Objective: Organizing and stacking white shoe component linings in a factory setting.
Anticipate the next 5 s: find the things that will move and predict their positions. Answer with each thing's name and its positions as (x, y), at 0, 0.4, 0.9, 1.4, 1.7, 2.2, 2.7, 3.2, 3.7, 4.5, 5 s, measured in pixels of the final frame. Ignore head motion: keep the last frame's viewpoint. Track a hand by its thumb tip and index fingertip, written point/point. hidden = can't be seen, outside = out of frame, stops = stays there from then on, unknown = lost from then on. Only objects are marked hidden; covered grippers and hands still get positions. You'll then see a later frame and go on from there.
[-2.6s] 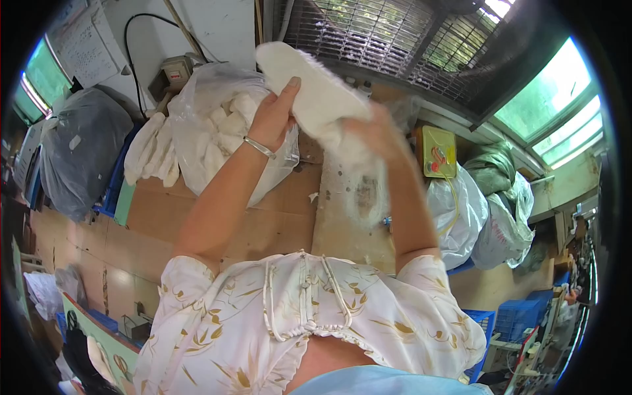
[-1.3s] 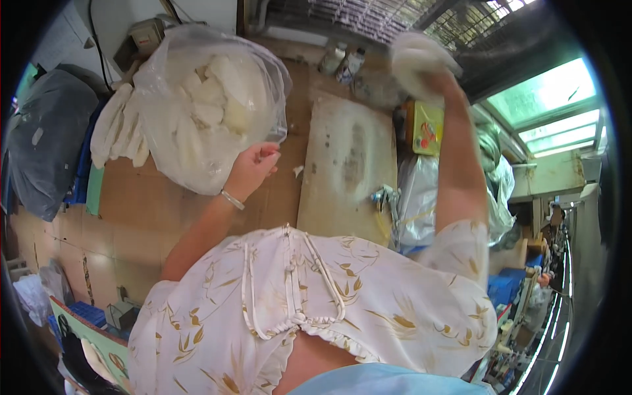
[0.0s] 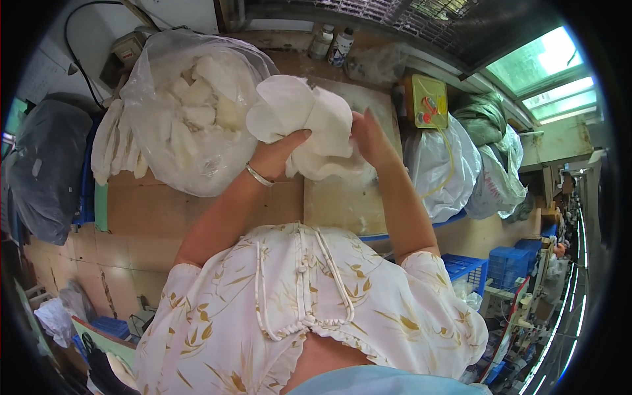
stack of white fleece shoe linings: (308, 126) (311, 122) (297, 116) (313, 114) (314, 129) (305, 138) (311, 127) (315, 130) (306, 109) (391, 23) (350, 122)
left hand: (306, 133)/(307, 115) (295, 125)/(296, 113) (299, 138)/(301, 121) (283, 114)/(291, 108) (285, 111)/(294, 105) (275, 110)/(299, 106) (284, 122)/(295, 111) (319, 147)/(314, 117) (298, 95)/(295, 83) (290, 128)/(296, 120) (291, 58)/(304, 68)
right hand: (348, 123)/(330, 116) (346, 106)/(338, 94) (313, 121)/(310, 100) (347, 115)/(343, 98) (343, 134)/(337, 114) (316, 141)/(306, 123) (325, 125)/(320, 107) (317, 111)/(308, 110) (313, 148)/(306, 136) (413, 29)/(415, 33) (348, 116)/(351, 107)

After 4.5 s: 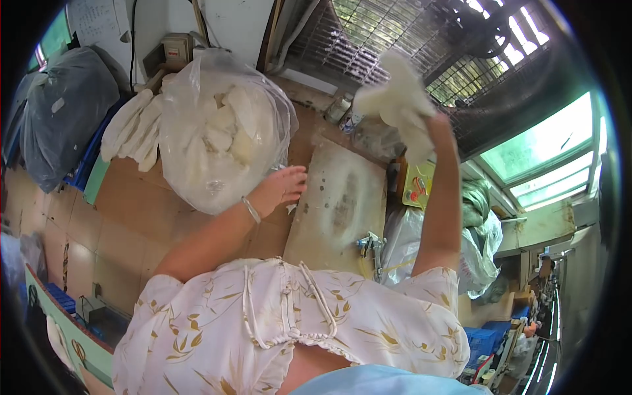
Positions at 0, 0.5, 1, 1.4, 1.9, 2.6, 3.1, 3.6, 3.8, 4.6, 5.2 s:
stack of white fleece shoe linings: (403, 104) (345, 186) (331, 201) (339, 187) (330, 181) (332, 197) (382, 164) (337, 181) (317, 185) (284, 184) (270, 180)
left hand: (294, 176)/(300, 171) (311, 116)/(319, 127) (303, 127)/(318, 137) (320, 178)/(324, 186) (327, 192)/(325, 183) (324, 198)/(331, 178) (297, 148)/(310, 156) (321, 179)/(328, 163) (317, 187)/(321, 177) (268, 184)/(281, 175) (273, 191)/(269, 177)
right hand: (420, 113)/(421, 116) (344, 180)/(349, 172) (331, 209)/(333, 200) (339, 174)/(331, 174) (333, 202)/(339, 195) (350, 182)/(338, 172) (462, 236)/(465, 229) (355, 165)/(345, 155) (331, 155)/(323, 149) (306, 146)/(290, 142) (284, 182)/(277, 181)

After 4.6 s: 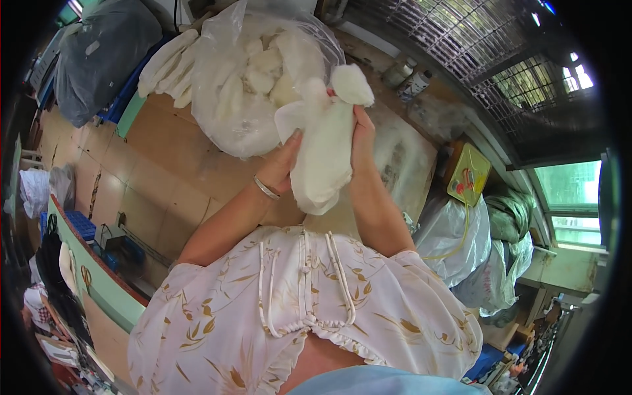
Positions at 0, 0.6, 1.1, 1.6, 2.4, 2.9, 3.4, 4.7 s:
stack of white fleece shoe linings: (323, 138) (307, 131) (304, 139) (314, 141) (233, 131) (170, 100) (164, 87) (172, 83)
left hand: (303, 135)/(321, 128) (309, 144)/(308, 128) (286, 133)/(307, 132) (298, 153)/(311, 147) (210, 139)/(226, 132) (157, 106)/(173, 99) (160, 92)/(170, 83) (164, 82)/(174, 73)
right hand: (356, 102)/(338, 94) (323, 136)/(314, 133) (323, 142)/(307, 134) (331, 143)/(321, 132) (227, 102)/(229, 111) (169, 83)/(173, 92) (162, 78)/(165, 88) (169, 83)/(172, 75)

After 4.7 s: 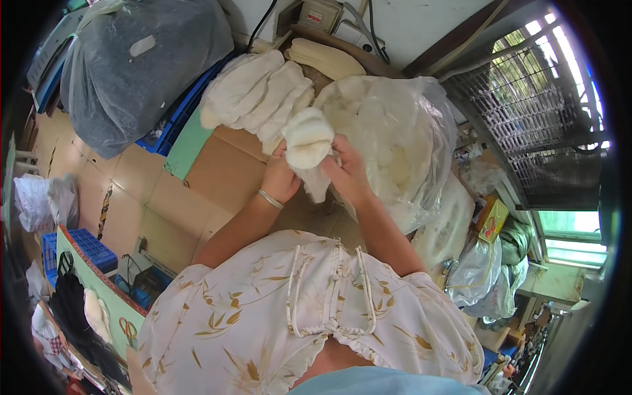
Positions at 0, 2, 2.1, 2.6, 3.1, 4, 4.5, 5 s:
stack of white fleece shoe linings: (310, 148) (236, 73) (250, 84) (245, 86) stops
clear plastic bag of linings: (390, 148) (390, 148) (390, 148) (377, 170) (368, 161) (386, 159) stops
small bunch of white shoe linings: hidden hidden hidden hidden hidden (397, 153) (399, 156) (376, 156)
left hand: (297, 143)/(304, 130) (251, 93)/(239, 79) (313, 107)/(311, 95) (340, 189)/(341, 176) (318, 203)/(317, 185) (371, 175)/(370, 147) (398, 163)/(385, 144) (376, 150)/(375, 145)
right hand: (323, 157)/(323, 145) (396, 189)/(390, 184) (405, 194)/(404, 188) (379, 239)/(373, 233) (346, 206)/(346, 172) (403, 171)/(403, 158) (408, 173)/(412, 165) (430, 166)/(435, 162)

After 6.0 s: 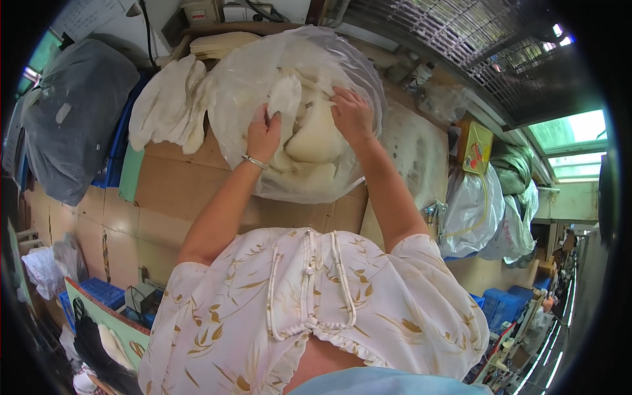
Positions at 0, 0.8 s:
small bunch of white shoe linings: (282, 111) (304, 90)
left hand: (276, 115)/(271, 109) (303, 111)/(294, 98)
right hand: (334, 106)/(332, 101) (323, 81)/(334, 67)

